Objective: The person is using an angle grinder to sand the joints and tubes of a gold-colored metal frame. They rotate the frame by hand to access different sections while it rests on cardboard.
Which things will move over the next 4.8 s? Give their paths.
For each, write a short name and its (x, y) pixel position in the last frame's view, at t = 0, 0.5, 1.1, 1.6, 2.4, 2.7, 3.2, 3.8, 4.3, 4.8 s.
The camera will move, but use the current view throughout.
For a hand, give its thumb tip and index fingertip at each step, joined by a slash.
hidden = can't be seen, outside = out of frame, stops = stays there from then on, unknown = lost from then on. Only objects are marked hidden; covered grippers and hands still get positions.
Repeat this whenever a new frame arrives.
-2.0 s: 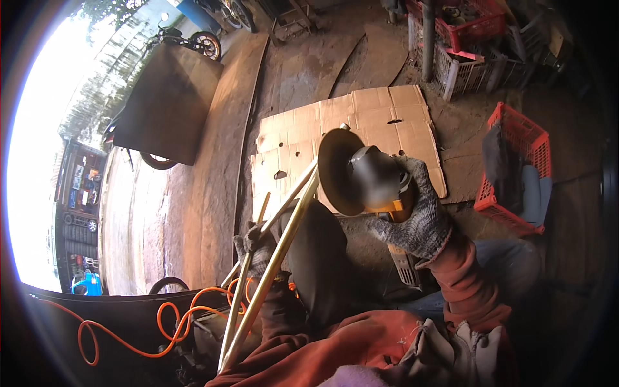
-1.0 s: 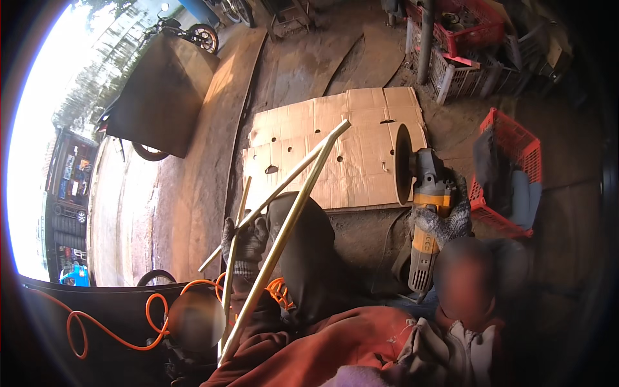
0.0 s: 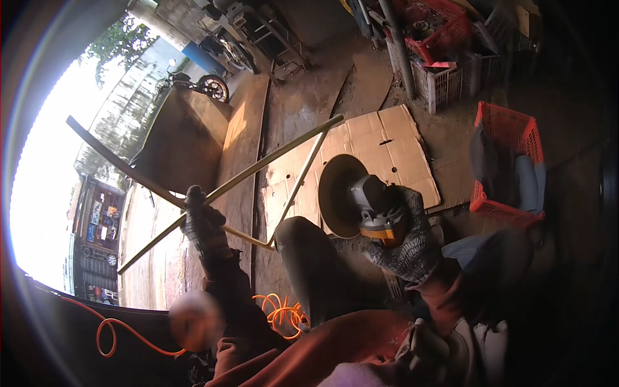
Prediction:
yellow and gray angle grinder: (381, 230) (380, 238) (378, 243) (399, 226) (388, 246) (397, 236) (405, 229) (436, 239) (460, 252) (446, 248)
gold metal tube frame: (253, 168) (295, 224) (311, 242) (315, 242) (312, 245) (313, 244) (316, 253) (322, 250) (317, 256) (309, 235)
left hand: (204, 186)/(209, 195) (241, 251)/(253, 256) (260, 268)/(265, 271) (260, 263)/(267, 269) (262, 267)/(266, 267) (265, 265)/(269, 267) (272, 266)/(275, 267) (269, 267)/(276, 265) (277, 282)/(286, 281) (268, 263)/(269, 246)
right hand: (372, 248)/(395, 192) (366, 259)/(383, 205) (364, 264)/(381, 213) (385, 245)/(405, 197) (381, 264)/(395, 210) (383, 258)/(397, 207) (389, 253)/(402, 202) (422, 254)/(441, 206) (448, 263)/(470, 218) (431, 264)/(452, 212)

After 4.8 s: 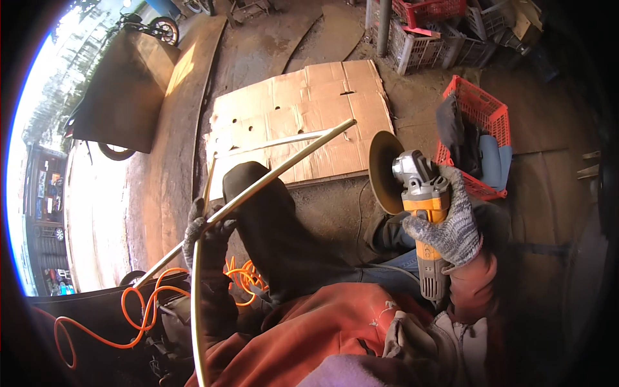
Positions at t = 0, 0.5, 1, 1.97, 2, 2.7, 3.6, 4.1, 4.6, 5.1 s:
yellow and gray angle grinder: (424, 208) (334, 200) (345, 183) (362, 172) (363, 170) (351, 155) (349, 148) (350, 157) (352, 144) (345, 139)
gold metal tube frame: (254, 187) (237, 181) (245, 178) (243, 188) (245, 188) (242, 193) stops
left hand: (208, 223)/(208, 202) (190, 213)/(199, 190) (192, 216)/(198, 191) (188, 228)/(200, 216) (189, 228)/(202, 216) (191, 232)/(196, 213) (190, 234)/(198, 222) (195, 229)/(186, 207) (196, 229)/(199, 214) (190, 227)/(193, 211)
right hand: (407, 225)/(430, 170) (322, 222)/(335, 162) (333, 203)/(351, 149) (348, 196)/(352, 142) (348, 194)/(353, 140) (349, 186)/(338, 129) (347, 178)/(338, 121) (343, 182)/(342, 131) (343, 168)/(346, 122) (338, 162)/(336, 122)

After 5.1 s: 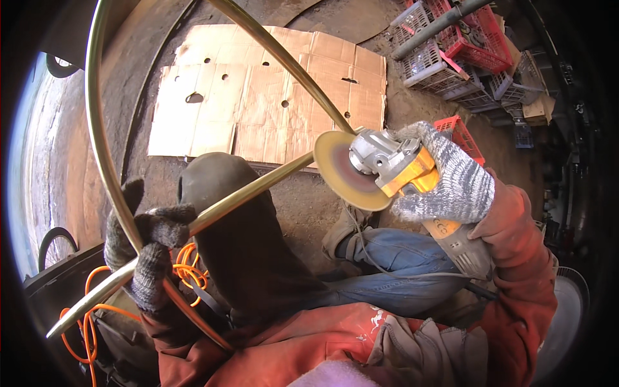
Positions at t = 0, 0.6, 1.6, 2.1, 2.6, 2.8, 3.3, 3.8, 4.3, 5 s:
yellow and gray angle grinder: (411, 180) (413, 179) (384, 222) (393, 218) (395, 211) (362, 228) (410, 220) (392, 191) (388, 200) (386, 209)
gold metal tube frame: (237, 198) (238, 199) (241, 196) (250, 186) (247, 181) (223, 186) (219, 180) (210, 44) (266, 84) (265, 111)
left hand: (144, 240)/(150, 211) (147, 242)/(151, 210) (156, 245)/(161, 207) (156, 245)/(159, 204) (149, 235)/(137, 184) (150, 238)/(136, 193) (140, 209)/(141, 156) unknown
right hand: (402, 210)/(397, 147) (407, 208)/(397, 145) (364, 254)/(385, 177) (374, 240)/(396, 184) (375, 222)/(401, 179) (350, 245)/(379, 181) (405, 213)/(415, 191) (405, 184)/(395, 174) (410, 187)/(396, 176) (404, 192)/(393, 179)

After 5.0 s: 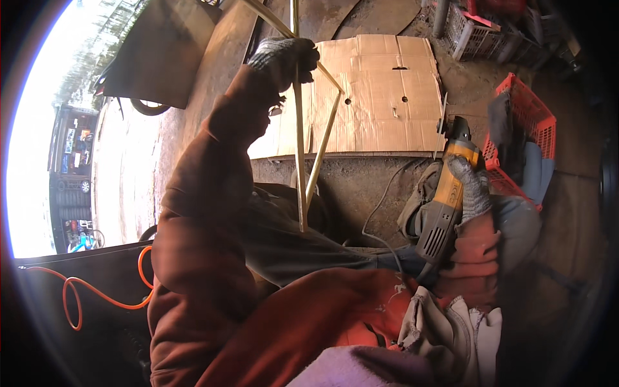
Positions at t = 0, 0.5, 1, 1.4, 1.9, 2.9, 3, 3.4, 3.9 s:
yellow and gray angle grinder: (453, 179) (447, 181) (394, 166) (359, 170) (327, 180) (332, 173) (352, 166) (350, 166) (373, 165)
gold metal tube frame: (308, 102) (340, 79) (312, 78) (330, 77) (319, 79) (332, 79) (334, 76) (343, 73) (349, 72)
left hand: (310, 40)/(311, 50) (324, 73)/(327, 80) (274, 107)/(272, 93) (283, 105)/(278, 94) (267, 109)/(262, 103) (265, 114)/(265, 100) (263, 114)/(262, 99) (271, 122)/(271, 102) (278, 125)/(279, 103)
right hand: (465, 157)/(456, 148) (446, 160)/(449, 148) (379, 169)/(391, 133) (344, 177)/(353, 144) (312, 189)/(322, 149) (324, 180)/(334, 147) (339, 164)/(348, 146) (342, 170)/(350, 146) (360, 163)/(374, 149)

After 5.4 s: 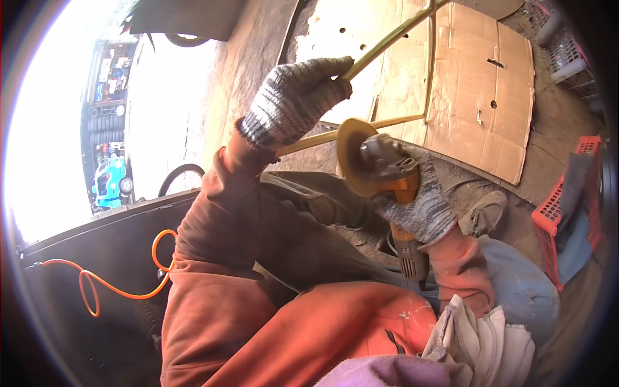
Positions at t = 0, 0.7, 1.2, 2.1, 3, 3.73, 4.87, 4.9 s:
yellow and gray angle grinder: (397, 187) (432, 172) (400, 193) (449, 166) (443, 172) (412, 179) (425, 190) (422, 189)
gold metal tube frame: (430, 66) (450, 91) (457, 82) (445, 80) (439, 77) (460, 87) (433, 64) (433, 63)
left hand: (345, 91)/(346, 71) (366, 125)/(376, 95) (357, 124)/(370, 99) (375, 134)/(398, 101) (365, 135)/(385, 101) (371, 117)/(383, 89) (338, 84)/(341, 62) (336, 84)/(339, 62)
right hand: (372, 206)/(397, 151) (414, 175)/(429, 141) (381, 215)/(380, 153) (433, 171)/(444, 140) (431, 176)/(439, 142) (398, 185)/(386, 149) (409, 197)/(428, 159) (405, 199)/(426, 158)

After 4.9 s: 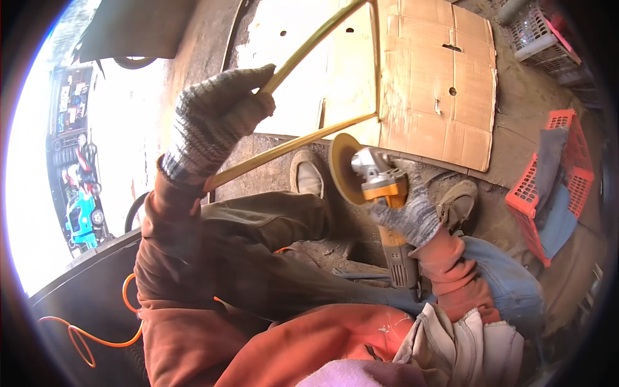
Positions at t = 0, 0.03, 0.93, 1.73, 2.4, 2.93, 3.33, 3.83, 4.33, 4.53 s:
yellow and gray angle grinder: (384, 198) (380, 198) (361, 192) (381, 175) (371, 176) (363, 191) (332, 221) (341, 209) (363, 182) (363, 182)
gold metal tube frame: (376, 60) (376, 59) (357, 54) (341, 53) (334, 56) (334, 55) (337, 62) (348, 60) (341, 57) (339, 60)
left hand: (265, 103)/(268, 75) (263, 103)/(266, 76) (250, 90)/(244, 75) (242, 84)/(236, 77) (238, 85)/(235, 82) (247, 79)/(252, 78) (245, 84)/(246, 84) (245, 79)/(242, 77) (240, 76)/(235, 75) (236, 78)/(232, 77)
right hand: (366, 209)/(384, 163) (362, 213)/(381, 163) (343, 206)/(360, 157) (365, 178)/(381, 144) (352, 188)/(367, 144) (340, 212)/(357, 154) (311, 245)/(331, 173) (322, 232)/(344, 167) (351, 196)/(363, 148) (347, 190)/(360, 151)

